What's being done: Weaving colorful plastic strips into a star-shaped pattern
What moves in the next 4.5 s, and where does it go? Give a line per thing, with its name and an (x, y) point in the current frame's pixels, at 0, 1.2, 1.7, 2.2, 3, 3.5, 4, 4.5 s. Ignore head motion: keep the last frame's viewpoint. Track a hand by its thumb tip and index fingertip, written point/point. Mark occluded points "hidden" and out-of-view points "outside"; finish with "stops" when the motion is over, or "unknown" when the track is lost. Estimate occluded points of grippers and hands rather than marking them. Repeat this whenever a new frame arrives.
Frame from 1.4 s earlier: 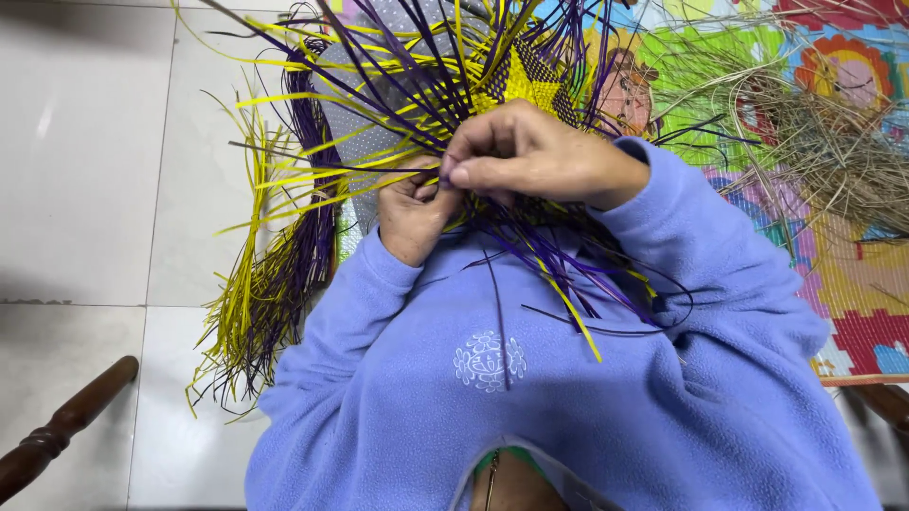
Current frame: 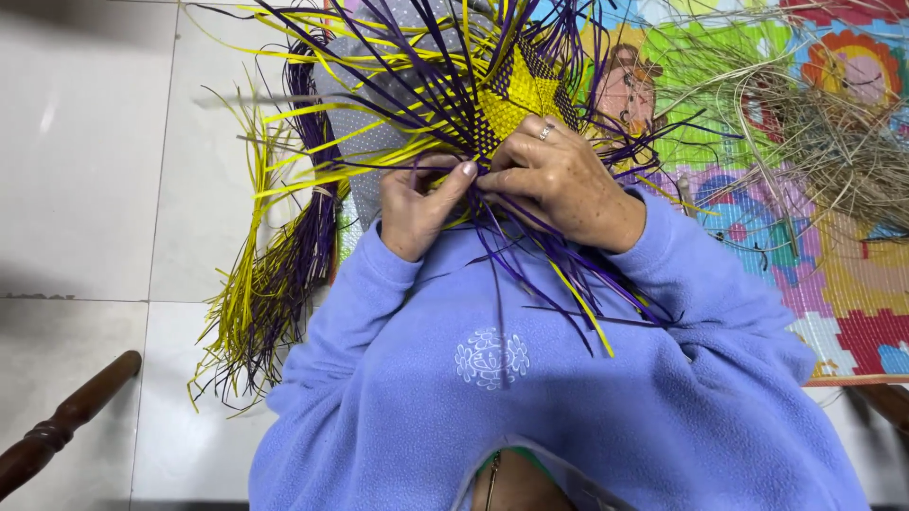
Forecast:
yellow and purple woven star piece: (517, 121) (525, 116) (528, 119) (523, 123) (536, 128) (539, 123) (530, 120) (528, 122)
right hand: (485, 189)/(489, 186) (486, 187)/(485, 186) (523, 224)/(499, 210) (466, 159)/(464, 148) (547, 211)/(544, 214) (492, 205)/(503, 206) (486, 170)/(465, 163) (482, 162)/(475, 155)

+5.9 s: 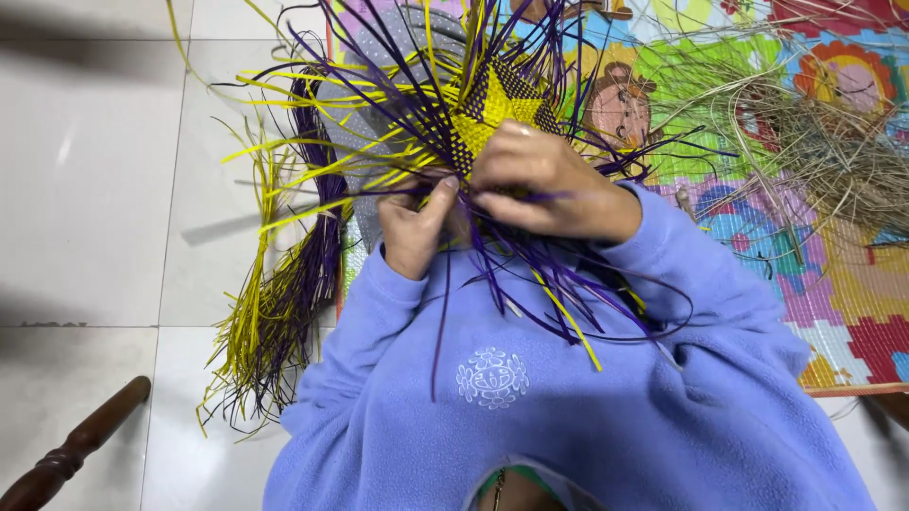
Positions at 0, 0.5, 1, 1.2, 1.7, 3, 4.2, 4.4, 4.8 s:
left hand: (456, 184)/(454, 177) (462, 182)/(452, 178) (464, 189)/(448, 167) (465, 190)/(457, 169) (458, 173)/(445, 185) (430, 187)/(440, 181) (442, 181)/(442, 176) (443, 179)/(447, 181) (449, 183)/(451, 181)
right hand: (477, 193)/(478, 189) (682, 323)/(693, 343) (472, 174)/(459, 156) (472, 172)/(462, 156) (483, 216)/(460, 215) (485, 179)/(459, 168) (465, 156)/(448, 132) (475, 187)/(462, 158) (461, 165)/(469, 153)

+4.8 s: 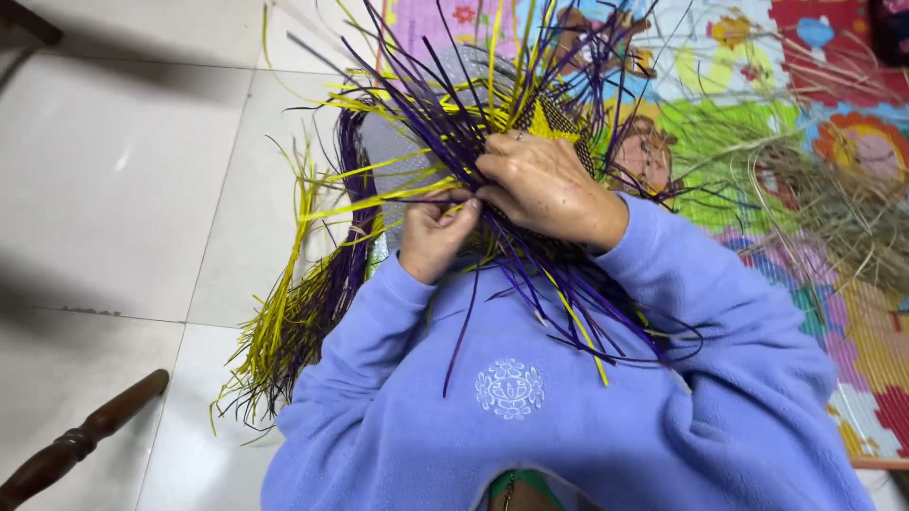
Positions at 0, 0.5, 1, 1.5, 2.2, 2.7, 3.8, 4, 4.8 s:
right hand: (487, 192)/(496, 182) (489, 211)/(485, 211) (482, 196)/(479, 190) (481, 195)/(475, 192) (483, 197)/(474, 196) (481, 199)/(474, 197) (490, 222)/(483, 221) (500, 219)/(486, 219) (487, 196)/(481, 188)

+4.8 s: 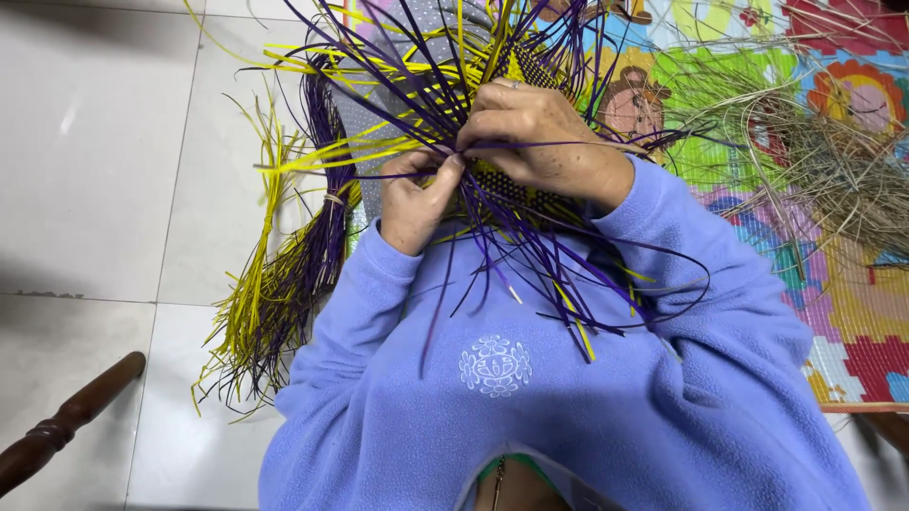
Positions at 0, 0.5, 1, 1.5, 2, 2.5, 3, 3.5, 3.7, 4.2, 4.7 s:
left hand: (455, 164)/(456, 167) (455, 166)/(455, 156) (466, 166)/(460, 160) (467, 170)/(466, 159) (478, 162)/(470, 167) (480, 170)/(472, 158) (460, 158)/(452, 177) (449, 171)/(443, 168) (426, 189)/(428, 180) (438, 181)/(444, 181) (446, 180)/(446, 175)
right hand: (478, 154)/(471, 145) (477, 160)/(469, 153) (467, 139)/(462, 136) (476, 153)/(472, 137) (509, 173)/(509, 183) (484, 150)/(472, 142) (467, 225)/(447, 221) (499, 173)/(477, 164) (495, 155)/(478, 153) (486, 164)/(462, 163) (464, 165)/(455, 153)

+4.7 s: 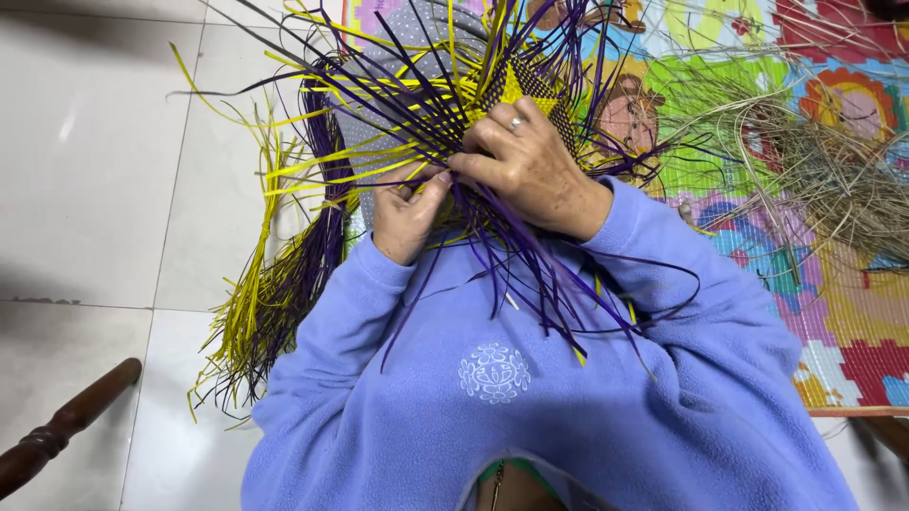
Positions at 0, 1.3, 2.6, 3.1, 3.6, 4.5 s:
left hand: (445, 182)/(445, 177) (454, 165)/(448, 157) (450, 162)/(447, 154) (459, 162)/(455, 170) (463, 158)/(455, 163) (473, 165)/(452, 157)
right hand: (463, 166)/(454, 155) (472, 153)/(473, 143) (460, 152)/(465, 141) (476, 168)/(475, 173) (469, 148)/(471, 142) (477, 157)/(462, 147)

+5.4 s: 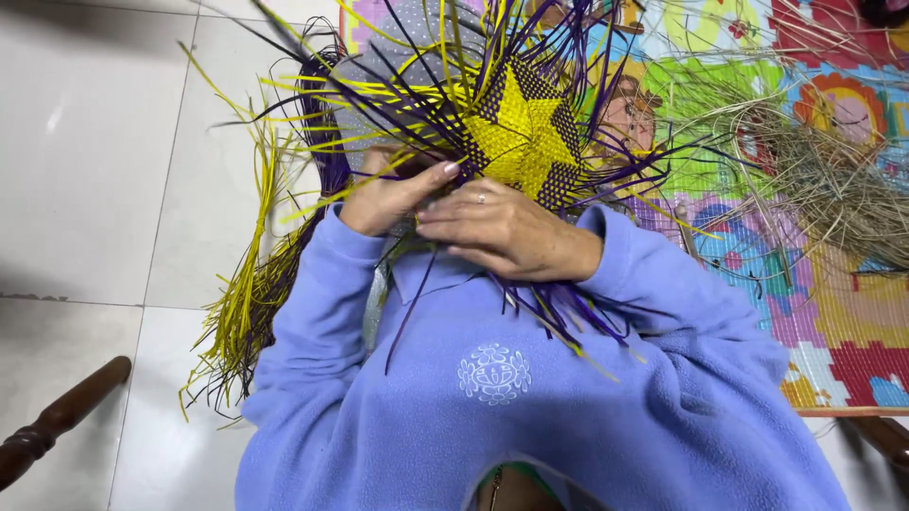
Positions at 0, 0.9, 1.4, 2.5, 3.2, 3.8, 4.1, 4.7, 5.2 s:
left hand: (457, 167)/(449, 162) (437, 173)/(441, 174) (435, 168)/(441, 167) (450, 163)/(451, 162) (442, 171)/(438, 160) (446, 164)/(442, 168) (448, 167)/(440, 163) (440, 162)/(438, 176) (459, 168)/(448, 161)
right hand: (450, 237)/(426, 225) (462, 157)/(452, 156) (440, 160)/(453, 156) (455, 152)/(460, 151) (452, 153)/(458, 145) (463, 157)/(467, 168) (442, 139)/(444, 133) (476, 181)/(474, 173) (480, 189)/(472, 176)

